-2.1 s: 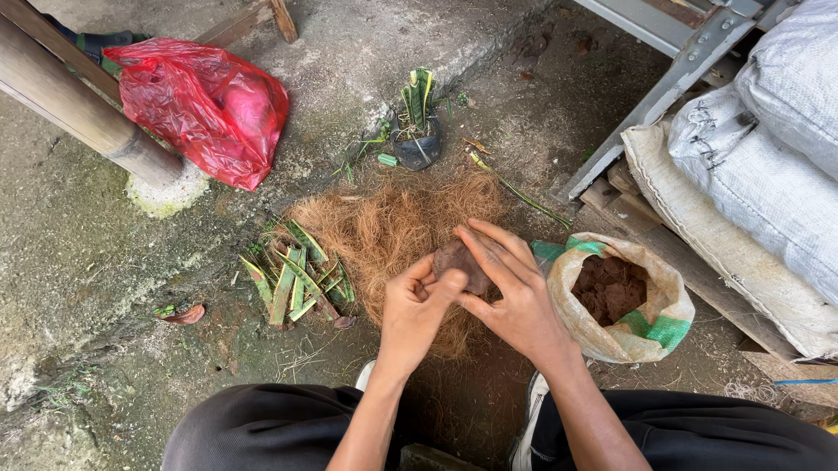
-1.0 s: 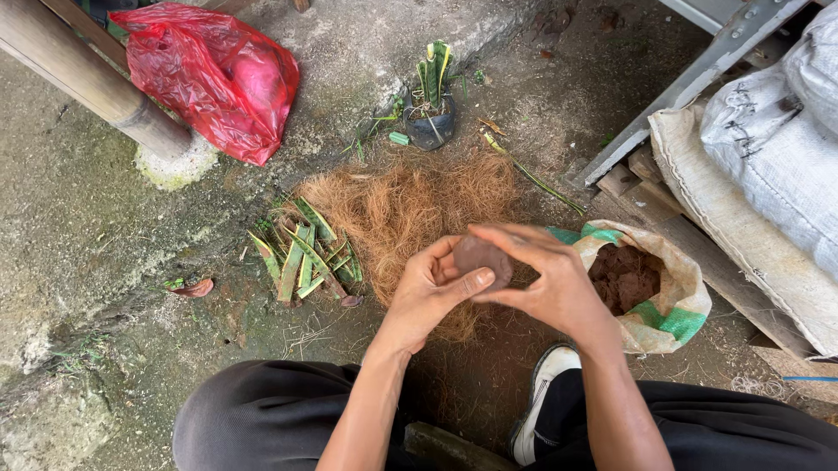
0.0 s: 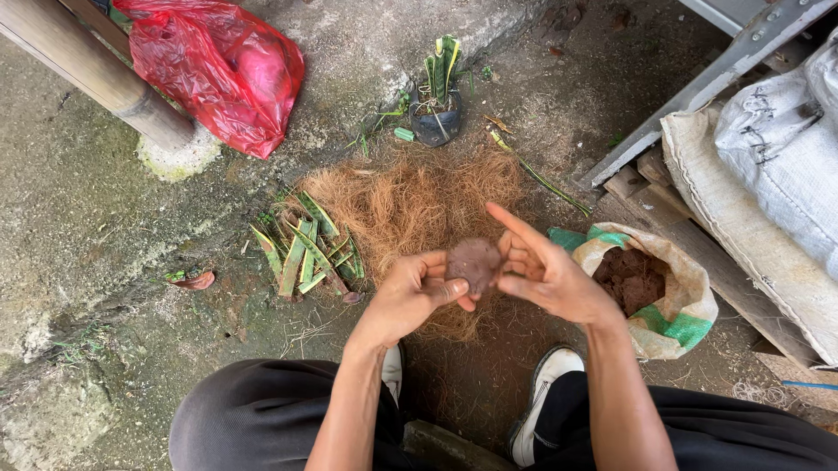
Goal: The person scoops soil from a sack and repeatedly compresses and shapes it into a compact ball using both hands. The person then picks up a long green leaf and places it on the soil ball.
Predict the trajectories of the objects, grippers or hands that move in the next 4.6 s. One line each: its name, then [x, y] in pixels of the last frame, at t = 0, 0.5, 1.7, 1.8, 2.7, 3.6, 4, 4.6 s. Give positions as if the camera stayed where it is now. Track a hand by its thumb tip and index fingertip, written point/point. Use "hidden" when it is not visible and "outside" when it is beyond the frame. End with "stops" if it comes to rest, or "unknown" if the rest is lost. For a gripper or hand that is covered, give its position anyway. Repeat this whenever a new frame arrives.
brown soil ball: [474, 264] [478, 266] [473, 261] [475, 261] [457, 270] [468, 282] [488, 236] [473, 250]
left hand: [472, 288]/[480, 274] [457, 261]/[475, 250] [445, 234]/[454, 202] [438, 234]/[454, 207] [410, 228]/[456, 208] [426, 232]/[465, 211] [480, 248]/[469, 221] [482, 250]/[475, 240]
right hand: [495, 286]/[484, 227] [481, 298]/[479, 236] [451, 290]/[457, 229] [449, 291]/[456, 229] [451, 328]/[459, 235] [467, 292]/[469, 259] [483, 249]/[486, 231] [490, 250]/[481, 228]

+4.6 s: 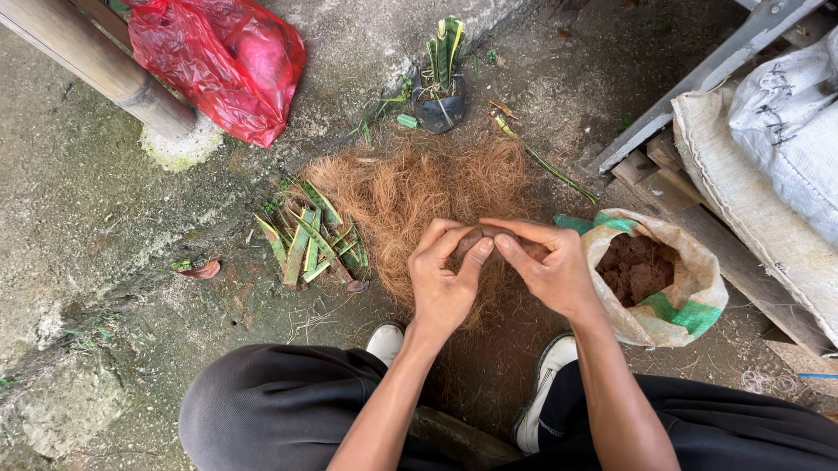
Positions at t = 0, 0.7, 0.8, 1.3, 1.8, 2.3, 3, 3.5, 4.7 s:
brown soil ball: [481, 243] [477, 233] [470, 231] [335, 294] [270, 335] [261, 338] [395, 248] [515, 225] [513, 269]
long pointed green snake plant leaf: [323, 243] [323, 243] [323, 243] [323, 243] [323, 243] [317, 260] [328, 160] [508, 118] [499, 161]
left hand: [489, 243]/[482, 233] [473, 238]/[469, 226] [465, 234]/[460, 225] [305, 284]/[320, 266] [244, 336]/[257, 318] [234, 340]/[248, 322] [340, 232]/[390, 215] [523, 219]/[520, 186] [533, 261]/[529, 215]
right hand: [497, 243]/[488, 220] [488, 240]/[481, 213] [480, 237]/[474, 214] [340, 296]/[334, 269] [372, 264]/[373, 263] [363, 285]/[363, 277] [411, 226]/[405, 195] [522, 210]/[526, 173] [529, 275]/[523, 246]

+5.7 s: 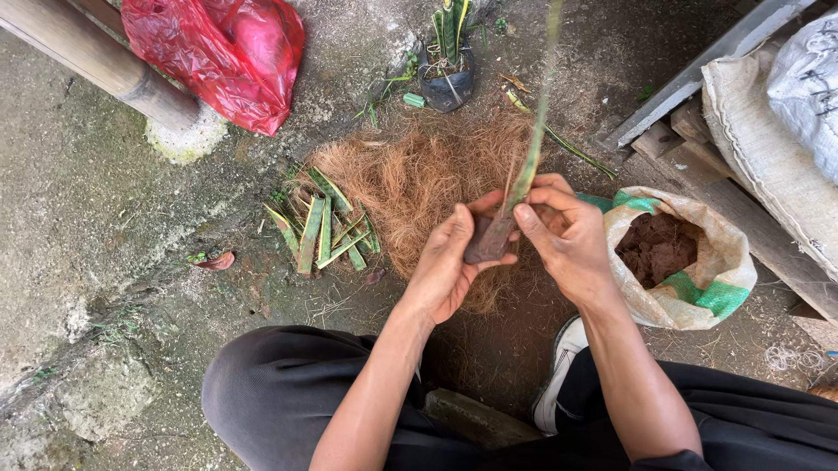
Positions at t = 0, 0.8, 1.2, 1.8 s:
brown soil ball: [486, 241] [484, 239] [466, 220] [473, 223]
long pointed green snake plant leaf: [536, 137] [498, 140] [418, 136] [423, 139]
left hand: [464, 208]/[499, 197] [503, 242]/[489, 192] [476, 213]/[471, 171] [474, 216]/[479, 188]
right hand: [515, 212]/[509, 203] [499, 216]/[501, 206] [485, 232]/[484, 200] [484, 235]/[482, 205]

